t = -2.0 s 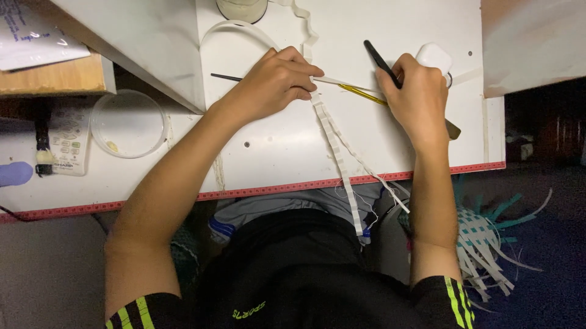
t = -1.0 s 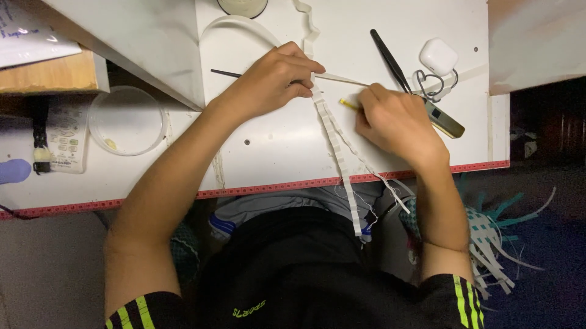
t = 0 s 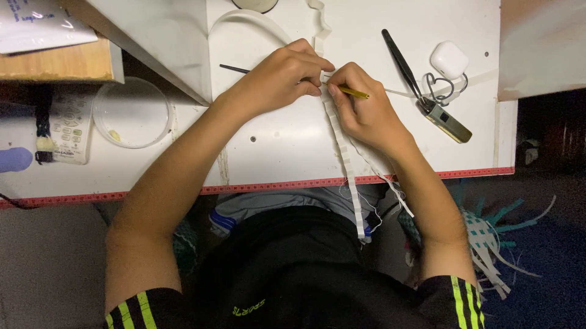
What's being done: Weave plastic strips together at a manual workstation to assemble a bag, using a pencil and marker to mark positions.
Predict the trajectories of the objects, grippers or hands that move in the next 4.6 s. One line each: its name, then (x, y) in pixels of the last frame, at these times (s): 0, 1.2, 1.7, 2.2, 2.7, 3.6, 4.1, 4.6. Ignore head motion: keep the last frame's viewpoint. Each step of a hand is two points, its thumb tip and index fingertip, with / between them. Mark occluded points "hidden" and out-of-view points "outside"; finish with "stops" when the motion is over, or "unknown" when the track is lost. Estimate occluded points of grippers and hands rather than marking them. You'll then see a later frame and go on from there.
yellow pencil-like craft tool: (348, 90) (346, 95) (346, 99) (349, 102) (352, 106) (350, 98) (347, 105) (351, 112)
thin black strip: (236, 69) (240, 60) (239, 60) (244, 50) (253, 38) (255, 32) (257, 32) (260, 34)
left hand: (318, 91)/(312, 92) (319, 83)/(318, 86) (320, 85)/(320, 84) (322, 86)/(322, 86) (320, 81)/(310, 89) (321, 94)/(318, 90) (323, 89)/(310, 88) (326, 89)/(312, 88)
right hand: (336, 86)/(335, 91) (335, 90)/(336, 98) (334, 92)/(335, 100) (337, 94)/(337, 101) (339, 99)/(338, 104) (334, 93)/(334, 96) (335, 96)/(336, 105) (339, 102)/(344, 112)

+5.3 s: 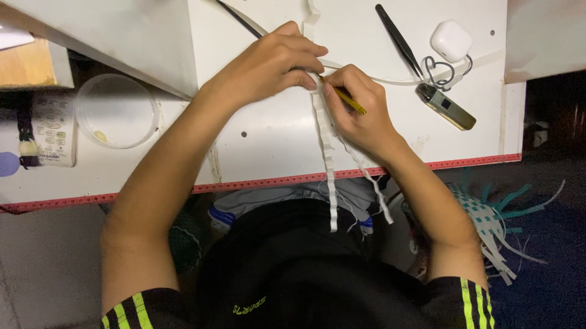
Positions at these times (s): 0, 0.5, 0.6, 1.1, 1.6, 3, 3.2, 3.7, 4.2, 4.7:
thin black strip: (242, 21) (250, 21) (248, 21) (234, 12) (244, 18) (237, 9) stops
left hand: (316, 87)/(319, 75) (319, 88)/(321, 73) (318, 89)/(317, 74) (308, 66)/(306, 58) (320, 54)/(310, 50) (318, 61)/(315, 47) stops
right hand: (329, 84)/(332, 92) (328, 86)/(330, 93) (327, 85)/(330, 93) (324, 86)/(330, 96) (323, 85)/(332, 95) (332, 86)/(337, 96) (323, 84)/(329, 95) (327, 85)/(330, 94) (329, 93)/(335, 106) (327, 84)/(331, 94)

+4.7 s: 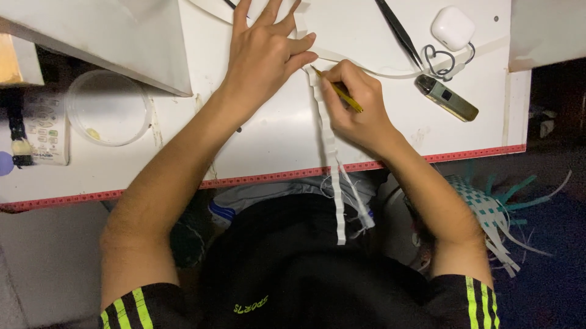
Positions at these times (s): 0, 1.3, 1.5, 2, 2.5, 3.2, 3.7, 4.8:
yellow pencil-like craft tool: (340, 91) (337, 99) (340, 104) (336, 102) (335, 100) (337, 107) stops
left hand: (318, 56)/(313, 40) (315, 55)/(311, 42) (315, 55)/(311, 42) (314, 55)/(314, 41) (314, 55)/(314, 40) (313, 55)/(314, 43) (316, 59)/(313, 51) (307, 71)/(315, 55)
right hand: (325, 79)/(330, 90) (326, 88)/(332, 99) (330, 93)/(333, 102) (326, 92)/(332, 105) (325, 87)/(329, 100) (326, 95)/(332, 106) stops

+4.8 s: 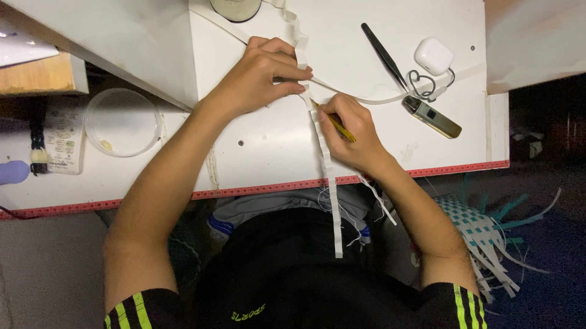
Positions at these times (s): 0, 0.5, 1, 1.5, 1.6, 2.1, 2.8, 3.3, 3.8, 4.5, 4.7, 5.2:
yellow pencil-like craft tool: (335, 122) (334, 122) (333, 123) (333, 117) (334, 118) (333, 125) (337, 124) (338, 121) (336, 124) (342, 137) (345, 134) (377, 122)
crimped white split strip: (311, 107) (312, 109) (312, 109) (312, 108) (312, 108) (313, 108) (312, 107) (313, 108) (314, 107) (309, 94) (312, 93) (315, 97)
thin black strip: hidden (235, 31) (238, 38) (241, 40) (240, 39) (238, 36) (234, 34) (233, 35) (231, 33) (237, 46) stops
left hand: (305, 93)/(312, 80) (306, 91)/(313, 88) (308, 89)/(318, 82) (309, 89)/(318, 90) (310, 88)/(316, 93) (310, 85)/(313, 90) (309, 84)/(311, 91) (308, 84)/(310, 92) (308, 83)/(310, 91) (305, 75)/(310, 81) (308, 78)/(317, 72) (312, 83)/(321, 78)
right hand: (324, 113)/(327, 121) (323, 111)/(327, 121) (322, 112)/(326, 121) (321, 109)/(323, 113) (322, 110)/(325, 114) (323, 115)/(328, 123) (326, 113)/(329, 120) (327, 109)/(329, 117) (326, 116)/(331, 123) (330, 127)/(334, 134) (331, 125)/(333, 130) (376, 108)/(363, 116)

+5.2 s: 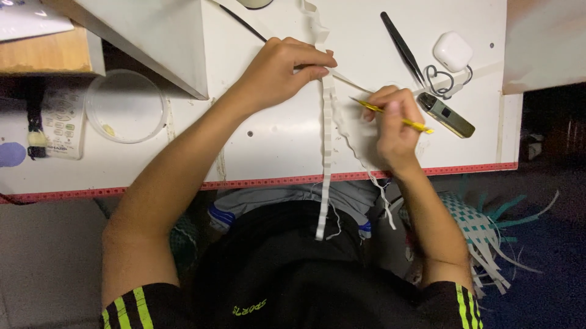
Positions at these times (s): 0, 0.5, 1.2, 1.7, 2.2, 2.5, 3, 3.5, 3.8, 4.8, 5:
black tweezers: (402, 48) (400, 48) (406, 18) (370, 45) (372, 62) (367, 61) (355, 67) (355, 62) (360, 60) (352, 65) (357, 63)
yellow pencil-like craft tool: (392, 115) (377, 53) (370, 60) stops
left hand: (326, 71)/(335, 65) (326, 77)/(338, 70) (325, 75)/(335, 68) (325, 71)/(331, 74) (324, 72)/(336, 64) (326, 71)/(337, 65) (326, 72)/(335, 70) (327, 73)/(336, 70) (327, 71)/(334, 74) stops
right hand: (393, 101)/(378, 109) (368, 44)/(388, 49) (407, 19)/(409, 12) (368, 50)/(374, 39) (370, 57)/(370, 57) (363, 54)/(365, 49) (349, 62)/(355, 56) (334, 67)/(341, 70) (338, 65)/(341, 70) (330, 70)/(334, 74) (332, 70)/(336, 74)

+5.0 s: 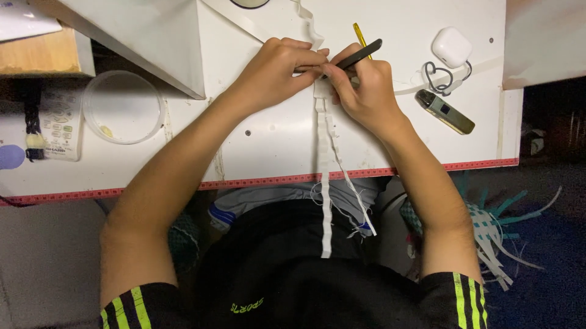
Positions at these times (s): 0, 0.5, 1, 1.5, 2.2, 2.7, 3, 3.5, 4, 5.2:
black tweezers: (353, 58) (361, 57) (364, 59) (358, 63) (355, 74) (356, 65) (354, 75) (350, 71) (358, 66) (362, 62)
right hand: (328, 66)/(333, 70) (336, 59)/(341, 65) (342, 57)/(342, 55) (336, 62)/(336, 61) (337, 69)/(333, 71) (324, 74)/(335, 71) (323, 84)/(334, 78) (321, 80)/(327, 77) (329, 69)/(338, 70) (335, 61)/(339, 60)

